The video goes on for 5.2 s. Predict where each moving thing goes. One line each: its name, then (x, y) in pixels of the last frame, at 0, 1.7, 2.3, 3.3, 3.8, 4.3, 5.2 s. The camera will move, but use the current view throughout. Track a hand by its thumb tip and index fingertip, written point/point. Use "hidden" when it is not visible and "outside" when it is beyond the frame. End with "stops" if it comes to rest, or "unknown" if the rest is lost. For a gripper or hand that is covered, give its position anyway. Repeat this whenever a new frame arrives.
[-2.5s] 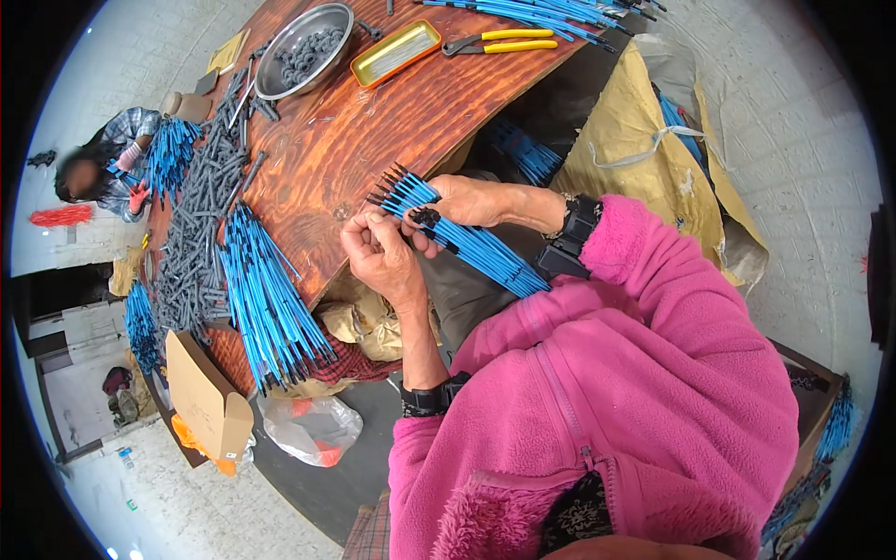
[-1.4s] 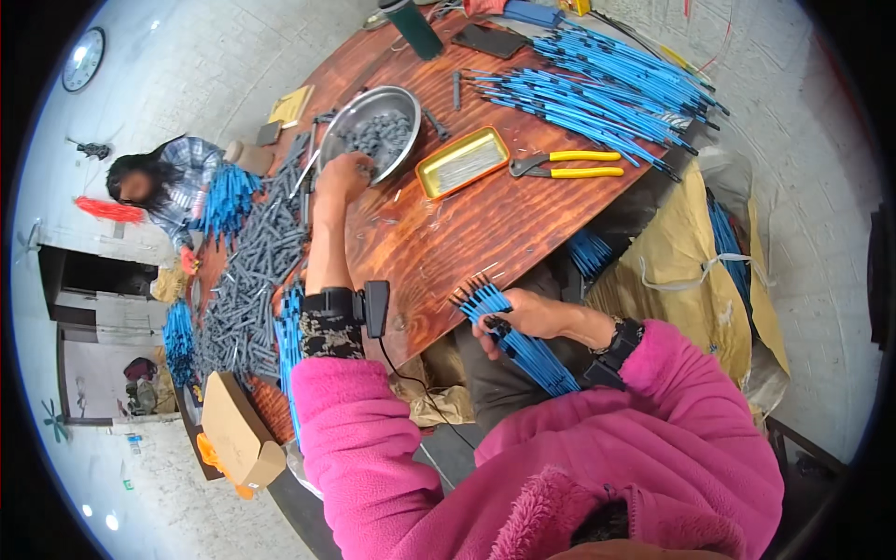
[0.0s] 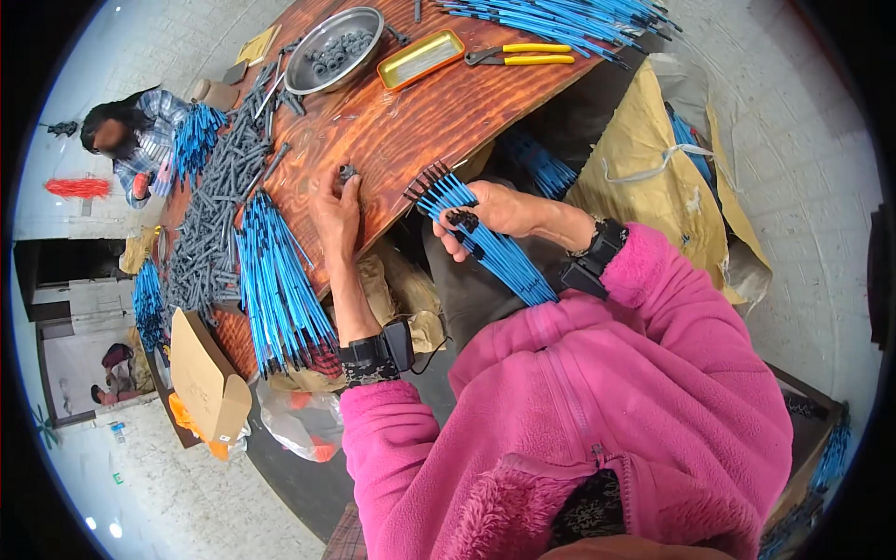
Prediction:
small gray plastic hub: (346, 174) (393, 195) (394, 196) (399, 188) (400, 186) (399, 190) (388, 201)
left hand: (354, 178)/(347, 167) (380, 201)/(387, 177) (380, 197)/(387, 174) (386, 194)/(388, 171) (388, 193)/(387, 173) (392, 200)/(388, 174) (408, 214)/(386, 186)

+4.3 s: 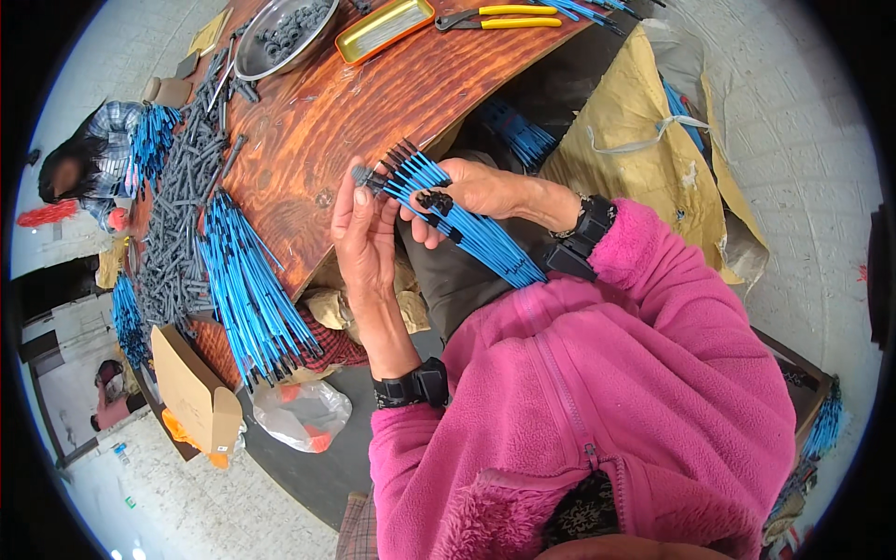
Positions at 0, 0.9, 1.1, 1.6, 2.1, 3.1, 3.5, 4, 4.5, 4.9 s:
bundle of blue umbrella ribs with black tips: (458, 221) (454, 234) (453, 236) (454, 243) (453, 245) (455, 247) (458, 254) (456, 254) (453, 246) (452, 241)
small gray plastic hub: (367, 178) (355, 193) (355, 197) (355, 210) (354, 211) (355, 208) (357, 219) (354, 221) (355, 206) (357, 201)
left hand: (360, 192)/(354, 160) (379, 206)/(352, 175) (377, 212)/(353, 176) (372, 225)/(349, 186) (366, 224)/(345, 183) (365, 223)/(338, 193) (362, 237)/(341, 201) (364, 238)/(340, 200) (365, 217)/(341, 191) (368, 211)/(342, 187)
right hand: (415, 199)/(408, 218) (403, 211)/(404, 229) (403, 211)/(404, 232) (398, 223)/(410, 247) (400, 222)/(403, 239) (404, 220)/(401, 234) (403, 233)/(397, 242) (400, 233)/(396, 246) (401, 225)/(397, 234) (401, 227)/(395, 229)

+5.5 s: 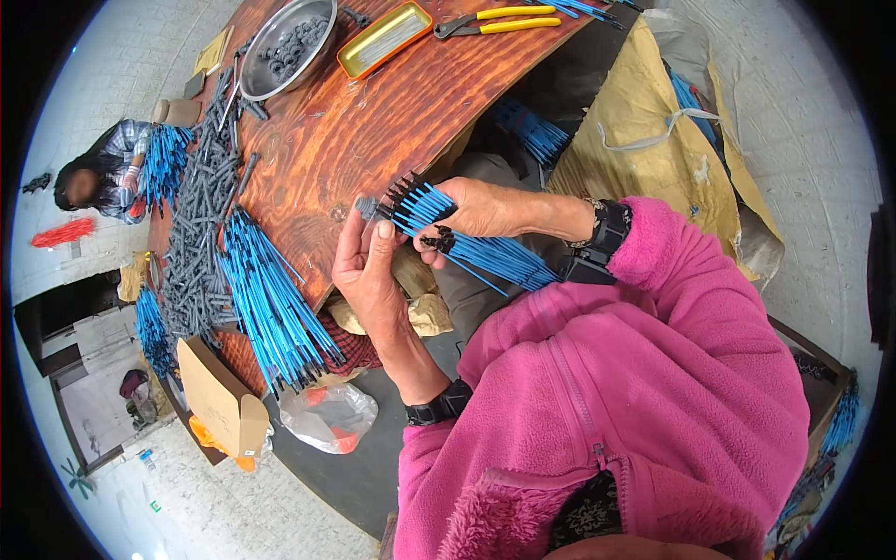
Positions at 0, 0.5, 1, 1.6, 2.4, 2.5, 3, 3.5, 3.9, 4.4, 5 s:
small gray plastic hub: (371, 209) (376, 214) (375, 212) (382, 210) (383, 215) (383, 214) (378, 223) (379, 223) (380, 225) (380, 224) (373, 217)
left hand: (382, 224)/(359, 202) (387, 229)/(365, 199) (387, 229)/(365, 200) (388, 231)/(369, 201) (397, 237)/(369, 203) (396, 237)/(367, 204) (390, 244)/(362, 209) (394, 245)/(365, 208) (394, 248)/(364, 210) (394, 242)/(365, 209) (384, 232)/(360, 205)
right hand: (416, 234)/(413, 237) (416, 236)/(418, 250) (415, 239)/(420, 252) (418, 245)/(421, 252) (427, 249)/(430, 252) (428, 250)/(433, 253) (422, 253)/(430, 260) (424, 252)/(433, 260) (422, 255)/(434, 263) (423, 255)/(434, 261) (417, 238)/(423, 225)

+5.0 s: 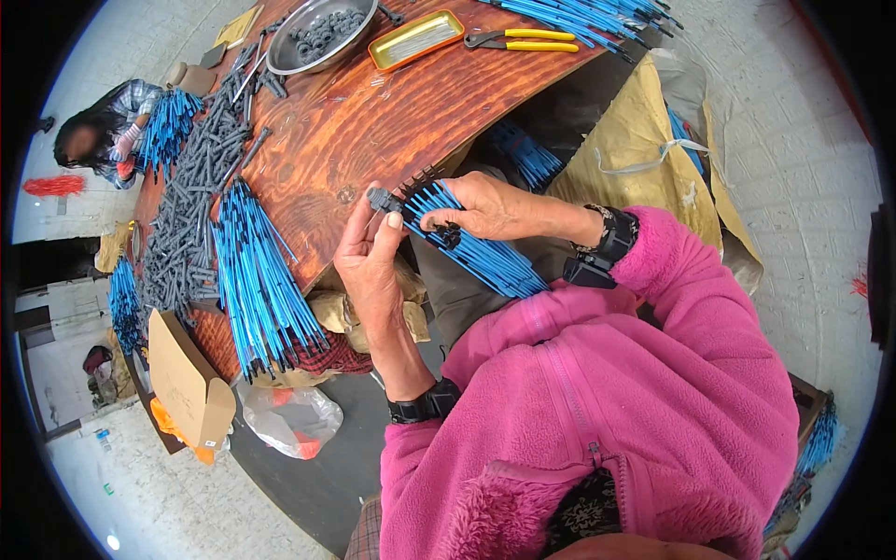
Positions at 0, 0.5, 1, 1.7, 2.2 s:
bundle of blue umbrella ribs with black tips: (468, 244) (466, 244) (468, 244) (406, 252) (408, 265)
small gray plastic hub: (384, 200) (386, 200) (388, 204) (331, 212) (337, 234)
left hand: (394, 214)/(371, 188) (395, 216)/(372, 186) (399, 221)/(377, 187) (342, 228)/(318, 195) (343, 247)/(326, 216)
right hand: (426, 225)/(430, 215) (432, 217)/(442, 206) (430, 210)/(437, 210) (375, 224)/(377, 194) (374, 240)/(389, 230)

